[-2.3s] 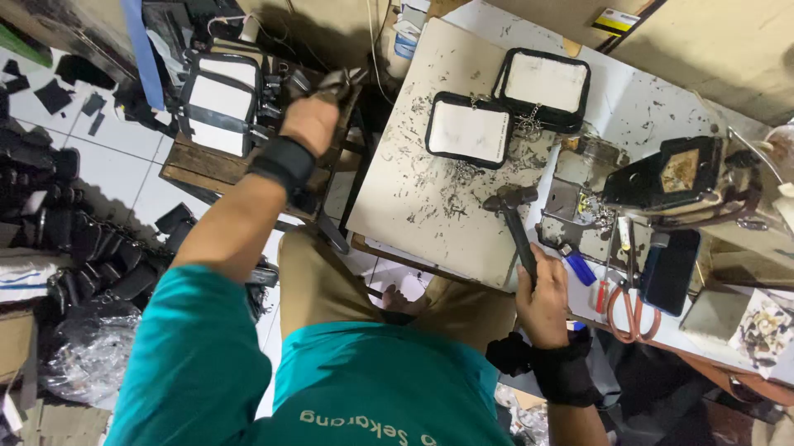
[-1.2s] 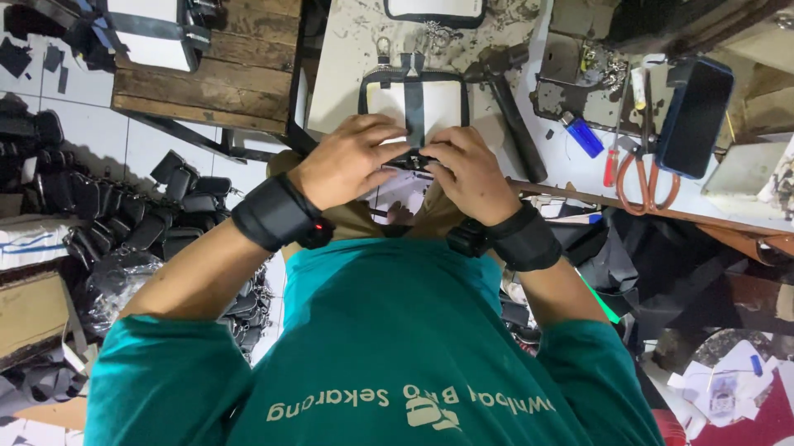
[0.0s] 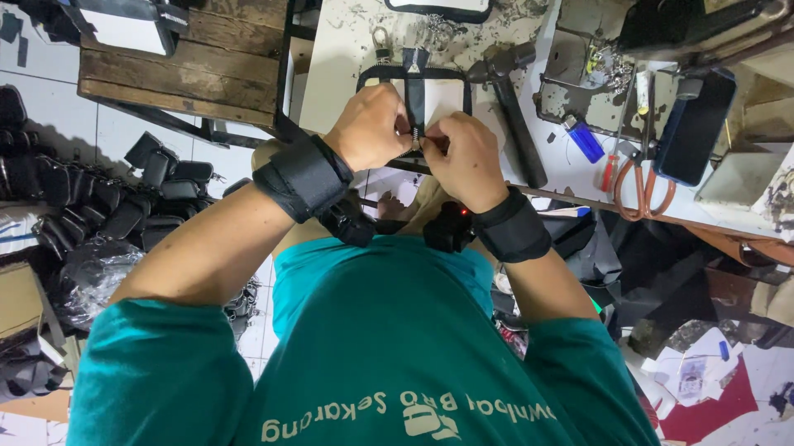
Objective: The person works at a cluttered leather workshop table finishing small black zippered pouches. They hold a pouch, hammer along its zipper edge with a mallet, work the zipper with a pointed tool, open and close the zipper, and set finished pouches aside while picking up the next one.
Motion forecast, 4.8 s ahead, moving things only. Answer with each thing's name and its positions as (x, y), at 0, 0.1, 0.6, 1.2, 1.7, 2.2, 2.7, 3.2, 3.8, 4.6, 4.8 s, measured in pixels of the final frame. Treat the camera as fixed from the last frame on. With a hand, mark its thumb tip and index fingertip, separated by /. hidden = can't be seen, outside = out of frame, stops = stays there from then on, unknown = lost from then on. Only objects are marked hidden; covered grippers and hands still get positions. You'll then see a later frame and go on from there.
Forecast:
dark metal hammer: (509, 99) (509, 99) (509, 99) (509, 99) (509, 99) (509, 99) (509, 99) (509, 99) (509, 99) (481, 105) (434, 121)
left hand: (410, 135)/(405, 132) (411, 133)/(406, 132) (392, 130)/(390, 128) (389, 115)/(389, 118) (392, 107)/(393, 96) (408, 72)/(411, 48) (409, 88)/(412, 93) (407, 105)/(411, 114) (415, 146)/(410, 135) (386, 136)/(358, 104) (386, 135)/(360, 103)
right hand: (427, 137)/(432, 140) (424, 137)/(431, 139) (431, 142)/(434, 146) (421, 127)/(444, 128) (424, 114)/(443, 115) (432, 79)/(444, 67) (448, 90)/(434, 95) (440, 111)/(434, 118) (426, 124)/(430, 140) (483, 127)/(482, 98) (450, 145)/(444, 117)

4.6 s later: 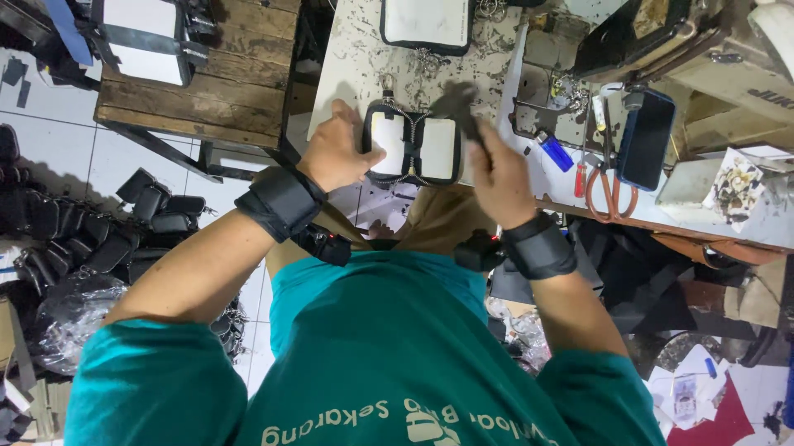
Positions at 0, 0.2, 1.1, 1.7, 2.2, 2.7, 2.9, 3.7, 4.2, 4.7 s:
dark metal hammer: (468, 124) (427, 137) (440, 145) (443, 159) (414, 171) (491, 125) (525, 122) (531, 128) (535, 133) (535, 133)
zippered pouch body with white panels: (413, 145) (413, 145) (412, 143) (412, 143) (410, 142) (411, 137) (413, 142) (403, 125) (402, 135) (398, 140)
black leather panel with white backing: (426, 21) (426, 21) (426, 21) (426, 21) (426, 21) (426, 21) (426, 21) (426, 21) outside outside
left hand: (382, 157)/(356, 129) (381, 157)/(358, 128) (382, 151)/(356, 121) (379, 144)/(356, 118) (375, 148)/(356, 120) (381, 141)/(357, 115) (378, 145)/(359, 120) (373, 120)/(357, 99) (380, 102)/(383, 74) (407, 88)/(413, 62)
right hand: (469, 147)/(467, 122) (441, 162)/(434, 138) (453, 171)/(450, 133) (456, 191)/(457, 151) (434, 196)/(425, 162) (500, 154)/(500, 119) (529, 151)/(530, 118) (434, 57)/(439, 20) (429, 33)/(426, 29) outside

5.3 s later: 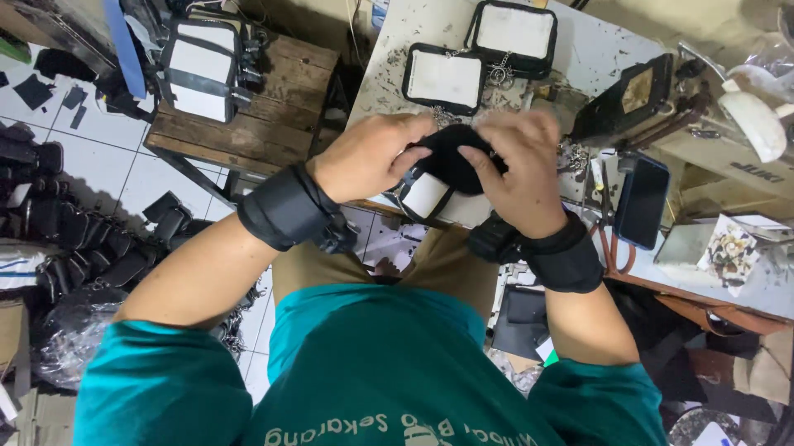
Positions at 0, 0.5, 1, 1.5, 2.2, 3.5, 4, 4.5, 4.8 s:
zippered pouch body with white panels: (419, 192) (403, 162) (444, 173) (456, 185) (452, 187) (451, 190) (451, 190) (443, 187) (442, 188)
black leather panel with white backing: (457, 159) (486, 203) (490, 233) (529, 238) (515, 219) (519, 217) (554, 219) (548, 210) (543, 211)
left hand: (425, 150)/(432, 137) (387, 154)/(372, 144) (402, 149)/(403, 118) (401, 145)/(420, 119) (403, 151)/(425, 129) (400, 146)/(420, 124) (407, 153)/(416, 130) (384, 153)/(387, 135) (383, 154)/(386, 136)
right hand: (463, 143)/(477, 133) (512, 176)/(513, 172) (503, 169)/(499, 186) (499, 175)/(520, 148) (492, 179)/(512, 156) (488, 182)/(506, 165) (493, 178)/(515, 162) (494, 170)/(508, 167) (496, 166)/(505, 167)

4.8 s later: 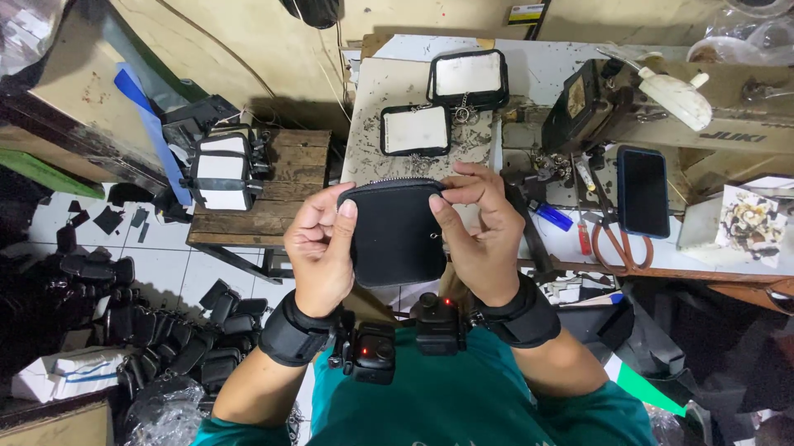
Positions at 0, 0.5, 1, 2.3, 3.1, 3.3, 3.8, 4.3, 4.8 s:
dark metal hammer: (526, 216) (526, 216) (526, 216) (526, 216) (526, 216) (526, 216) (526, 216) (526, 216) (514, 203)
zippered pouch body with white panels: (397, 228) (396, 230) (395, 234) (390, 236) (386, 263) (388, 262) (399, 225) (396, 208) (395, 209)
black leather panel with white backing: (397, 235) (396, 237) (395, 241) (390, 241) (387, 262) (388, 261) (399, 222) (397, 206) (395, 207)
left hand: (344, 208)/(344, 192) (348, 206)/(348, 191) (352, 204)/(353, 189) (377, 228)/(373, 225) (376, 216)/(381, 206) (386, 211)/(387, 212) (388, 199)/(347, 170) (385, 218)/(362, 175) (377, 220)/(367, 178)
right hand: (434, 199)/(444, 198) (435, 198)/(444, 200) (436, 198)/(446, 186) (422, 215)/(429, 223) (428, 227)/(425, 225) (428, 227)/(435, 224) (441, 222)/(460, 233) (471, 224)/(484, 214) (528, 223)/(528, 204)

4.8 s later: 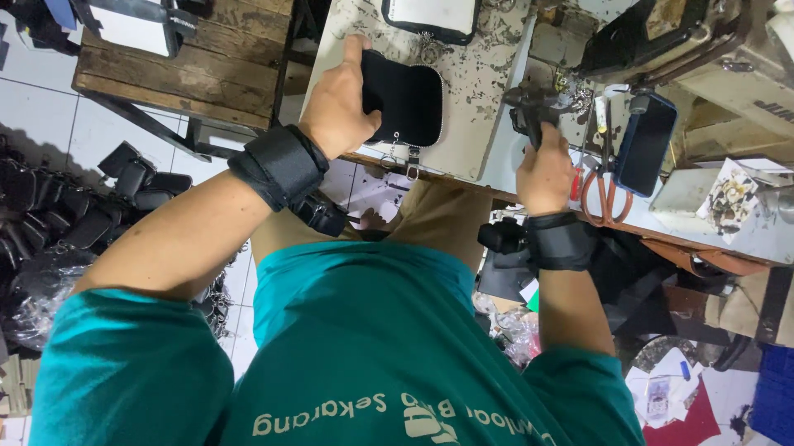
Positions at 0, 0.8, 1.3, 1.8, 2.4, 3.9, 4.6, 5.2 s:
dark metal hammer: (532, 124) (434, 139) (446, 144) (450, 133) (458, 110) (431, 106) (438, 119) (441, 155)
zippered pouch body with white panels: (399, 103) (404, 103) (402, 103) (399, 103) (398, 119) (401, 127) (403, 121) (402, 116)
black leather panel with white backing: (401, 100) (404, 100) (403, 101) (400, 101) (400, 116) (401, 125) (403, 119) (403, 114)
left hand: (373, 113)/(370, 50) (373, 112)/(371, 49) (373, 113)/(371, 58) (373, 115)/(366, 50) (370, 129)/(369, 67) (382, 137)/(369, 82) (377, 128)/(368, 71) (371, 125)/(367, 73)
right hand: (535, 150)/(542, 127) (450, 174)/(448, 137) (458, 175)/(460, 140) (461, 162)/(463, 128) (468, 144)/(473, 105) (441, 135)/(439, 102) (448, 148)/(449, 106) (451, 184)/(453, 150)

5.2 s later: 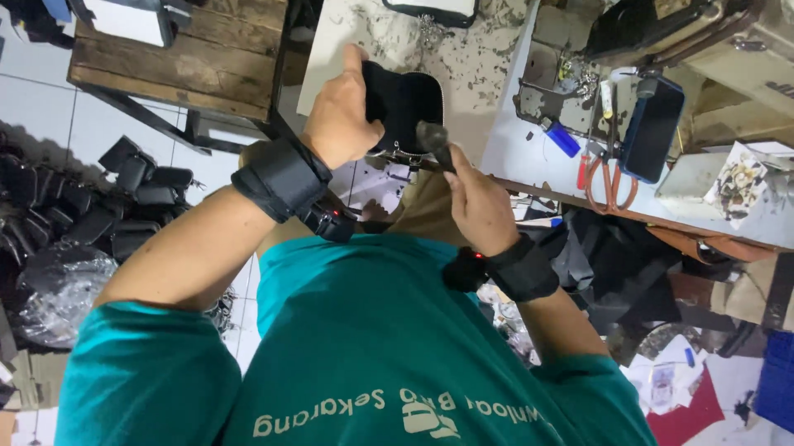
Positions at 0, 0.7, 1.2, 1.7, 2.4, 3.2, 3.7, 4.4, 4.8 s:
dark metal hammer: (442, 151) (448, 144) (455, 108) (460, 96) (458, 97) (440, 99) (436, 147) (444, 155) (488, 127)
left hand: (371, 122)/(366, 68) (371, 125)/(366, 74) (374, 125)/(354, 47) (380, 130)/(366, 71) (380, 131)/(367, 71) (387, 133)/(368, 68) (375, 129)/(360, 72) (371, 121)/(356, 67) (363, 108)/(353, 48)
right hand: (452, 180)/(454, 146) (458, 170)/(460, 135) (461, 140)/(469, 106) (466, 118)/(468, 84) (464, 121)/(463, 98) (447, 124)/(448, 91) (448, 174)/(446, 133) (455, 184)/(457, 148) (491, 157)/(499, 119)

